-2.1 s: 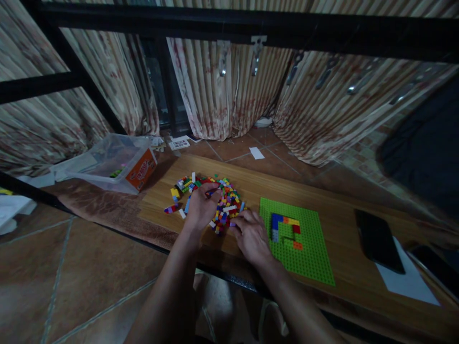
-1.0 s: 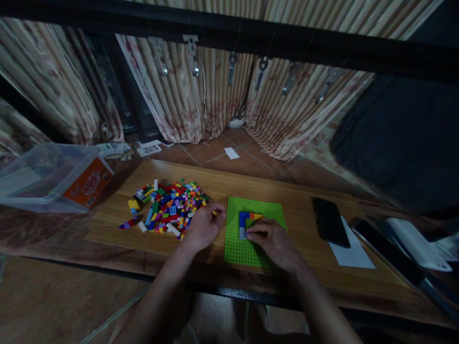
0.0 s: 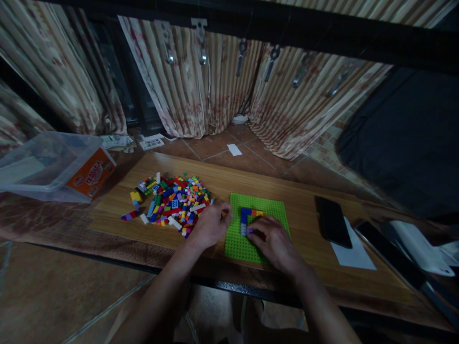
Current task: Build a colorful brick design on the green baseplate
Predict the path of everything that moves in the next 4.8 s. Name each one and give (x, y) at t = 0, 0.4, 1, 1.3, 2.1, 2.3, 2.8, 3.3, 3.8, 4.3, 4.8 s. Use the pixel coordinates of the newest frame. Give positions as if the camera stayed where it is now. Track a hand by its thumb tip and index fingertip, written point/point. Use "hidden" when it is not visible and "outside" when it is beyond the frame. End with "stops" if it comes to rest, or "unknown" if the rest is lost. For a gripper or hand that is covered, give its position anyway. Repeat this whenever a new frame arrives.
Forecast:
handful of assorted small bricks: hidden hidden hidden hidden hidden hidden hidden hidden hidden (174, 190) (209, 203)
lime green brick: hidden hidden hidden hidden hidden hidden hidden hidden hidden (176, 194) (219, 209)
left hand: (232, 215)/(236, 214) (236, 220)/(239, 218) (250, 228)/(240, 211) (248, 230)/(242, 212) (248, 229)/(242, 208) (249, 232)/(243, 206) (252, 236)/(246, 213) (174, 196)/(175, 187) (146, 197)/(144, 182) (171, 193)/(170, 181) (216, 203)/(216, 194)
right hand: (249, 234)/(246, 233) (248, 236)/(246, 235) (249, 235)/(248, 236) (252, 239)/(251, 232) (275, 223)/(269, 218) (268, 226)/(264, 215) (265, 228)/(263, 218) (238, 214)/(240, 212) (230, 216)/(230, 215) (224, 214)/(221, 210) (218, 215)/(214, 203)

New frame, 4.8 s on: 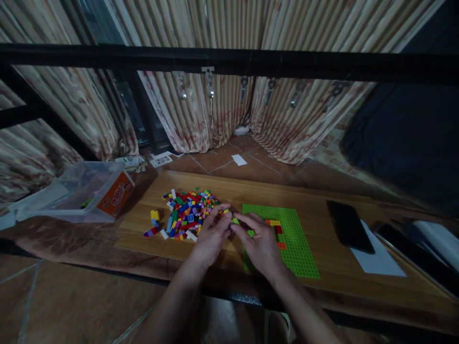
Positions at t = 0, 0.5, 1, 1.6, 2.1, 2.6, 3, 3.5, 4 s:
handful of assorted small bricks: (225, 215) (231, 219) (230, 225) (242, 229) (242, 228) (242, 229) (243, 227) (247, 227) (248, 227)
lime green brick: (235, 221) (247, 215) (286, 215) (269, 222) (264, 225) (264, 226) (264, 227) hidden hidden
left hand: (232, 215)/(230, 207) (225, 211)/(230, 207) (236, 214)/(235, 211) (247, 219)/(246, 215) (248, 218)/(246, 214) (248, 218)/(246, 215) (248, 214)/(247, 217) (249, 217)/(253, 217) (253, 212)/(255, 218)
right hand: (235, 226)/(230, 215) (248, 216)/(245, 208) (282, 217)/(281, 211) (274, 226)/(267, 223) (268, 226)/(263, 222) (265, 223)/(269, 216) (263, 224)/(268, 218) (266, 216)/(269, 213) (250, 234)/(246, 222)

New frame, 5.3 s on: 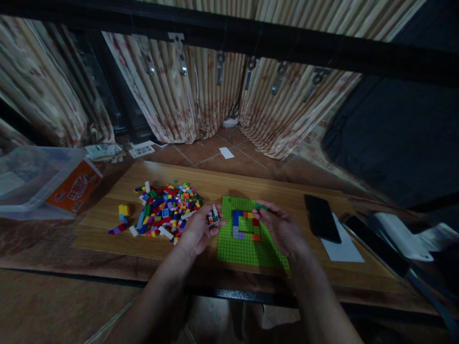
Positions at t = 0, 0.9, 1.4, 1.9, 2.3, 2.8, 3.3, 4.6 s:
handful of assorted small bricks: (213, 217) (215, 217) (199, 222) (198, 224) (206, 224) (210, 221) stops
dark green brick: (261, 207) (221, 211) (207, 209) (211, 210) (249, 210) (250, 221) stops
left hand: (213, 206)/(220, 208) (232, 215)/(229, 215) (207, 208)/(205, 210) (208, 211)/(206, 212) (215, 211)/(215, 214) (218, 207)/(218, 211) stops
right hand: (260, 210)/(258, 203) (228, 209)/(225, 208) (218, 212)/(215, 213) (207, 220)/(212, 202) (245, 218)/(246, 205) (250, 227)/(247, 218) (249, 227)/(247, 216) (249, 219)/(253, 214)

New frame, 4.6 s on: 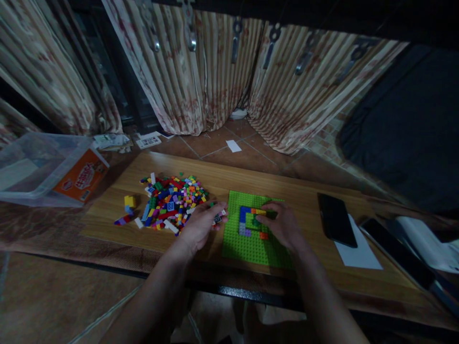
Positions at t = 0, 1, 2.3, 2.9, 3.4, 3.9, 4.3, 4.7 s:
handful of assorted small bricks: (219, 218) (223, 216) (229, 221) (228, 213) (214, 205) (212, 208) stops
small white brick: hidden hidden (235, 206) (240, 207) (269, 208) (259, 216) stops
left hand: (228, 204)/(226, 209) (231, 200)/(231, 207) (233, 208)/(236, 209) (248, 212)/(244, 217) (226, 204)/(223, 210) (219, 208)/(219, 213) stops
right hand: (257, 216)/(261, 211) (253, 214)/(257, 207) (242, 207)/(235, 207) (245, 207)/(240, 214) (271, 209)/(270, 207) (264, 216)/(255, 217) (258, 219)/(250, 217) (260, 219)/(250, 216)

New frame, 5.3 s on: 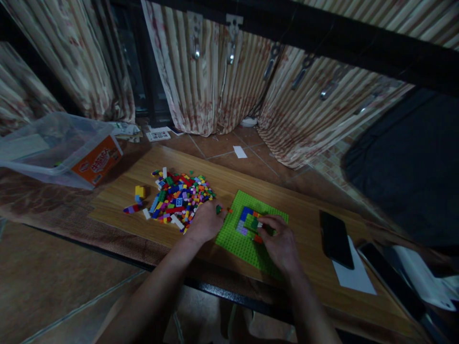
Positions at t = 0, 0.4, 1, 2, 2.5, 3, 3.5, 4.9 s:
handful of assorted small bricks: (219, 210) (220, 210) (220, 211) (220, 210) (219, 209) (226, 218) (234, 219) (210, 214)
left hand: (226, 212)/(227, 213) (226, 211)/(227, 213) (224, 211)/(226, 211) (223, 211)/(225, 209) (226, 210)/(227, 211) (229, 202)/(234, 207) (234, 207)/(244, 207) (209, 202)/(214, 204)
right hand: (261, 227)/(257, 222) (260, 229)/(254, 223) (259, 229)/(258, 222) (261, 228)/(263, 220) (262, 220)/(264, 220) (263, 219)/(262, 221) (240, 227)/(238, 216) (223, 203)/(218, 204)

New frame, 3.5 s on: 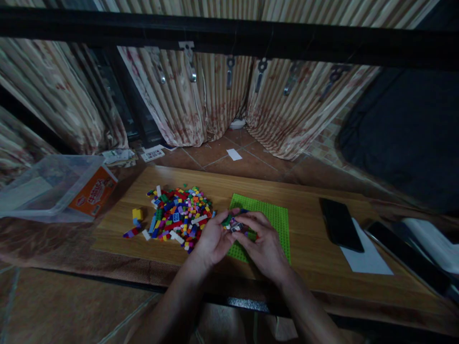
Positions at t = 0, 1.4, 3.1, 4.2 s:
handful of assorted small bricks: (231, 225) (206, 224) hidden (217, 222)
light gray brick: hidden (211, 222) (227, 214) (258, 221)
left hand: (229, 213)/(238, 211) (204, 212)/(209, 213) unknown
right hand: (236, 232)/(233, 221) (218, 211)/(214, 213) (230, 214)/(230, 207) (260, 224)/(256, 220)

